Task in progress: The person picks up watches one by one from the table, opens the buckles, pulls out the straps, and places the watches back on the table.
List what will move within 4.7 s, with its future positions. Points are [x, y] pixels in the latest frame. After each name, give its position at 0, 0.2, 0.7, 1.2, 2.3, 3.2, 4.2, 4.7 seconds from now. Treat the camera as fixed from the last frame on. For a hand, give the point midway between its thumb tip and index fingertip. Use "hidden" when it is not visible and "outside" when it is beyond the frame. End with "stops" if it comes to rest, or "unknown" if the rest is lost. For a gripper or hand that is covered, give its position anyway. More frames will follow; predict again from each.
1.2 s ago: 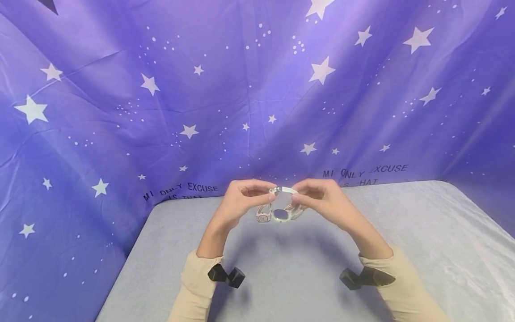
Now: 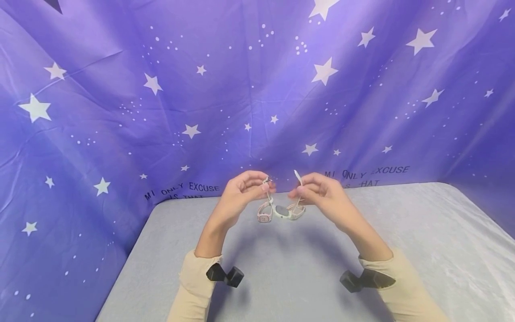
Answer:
pale green watch: [282, 211] [281, 209] [269, 204] [248, 203] [219, 217] [219, 225] stops
left hand: [272, 185] [270, 182] [262, 179] [246, 176] [222, 193] [221, 205] stops
right hand: [300, 190] [301, 186] [301, 180] [286, 176] [246, 193] [240, 204] [236, 205] [234, 205]

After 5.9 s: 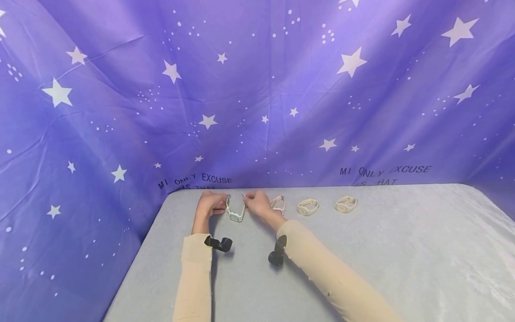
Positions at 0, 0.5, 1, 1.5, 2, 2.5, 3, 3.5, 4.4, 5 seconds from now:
left hand: [229, 199] [228, 200] [229, 193] [254, 178] [274, 196] [279, 204] [278, 204] [279, 205] [280, 208] [280, 210]
right hand: [247, 200] [247, 201] [249, 196] [267, 182] [282, 193] [284, 202] [286, 203] [286, 205] stops

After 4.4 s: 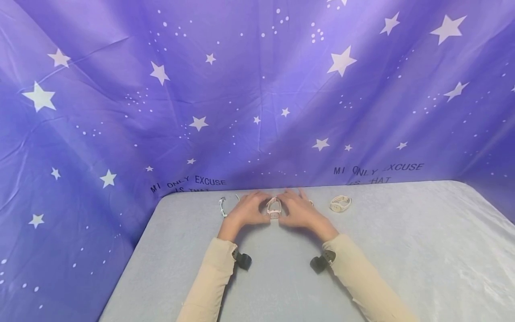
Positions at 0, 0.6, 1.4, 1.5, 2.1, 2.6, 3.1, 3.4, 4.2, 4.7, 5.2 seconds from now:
pink watch: [274, 211] [274, 211] [273, 212] [273, 212] [273, 212] [273, 205] [275, 199] [275, 199] [278, 194] [282, 193] [283, 192]
left hand: [274, 209] [275, 211] [273, 210] [273, 210] [273, 211] [273, 205] [272, 197] [273, 196] [278, 184] stops
right hand: [281, 209] [281, 209] [281, 208] [281, 208] [281, 208] [280, 202] [283, 196] [285, 193] [287, 185] [287, 183] [292, 183]

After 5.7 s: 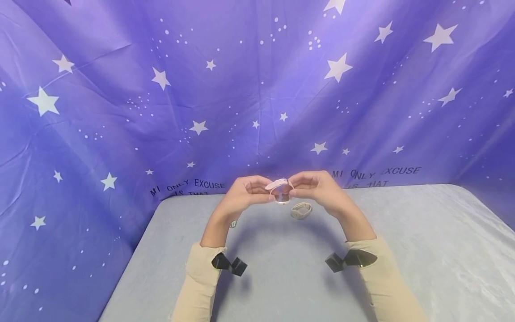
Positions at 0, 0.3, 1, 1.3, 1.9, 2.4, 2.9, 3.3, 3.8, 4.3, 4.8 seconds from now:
left hand: [278, 194] [280, 193] [285, 195] [286, 197] stops

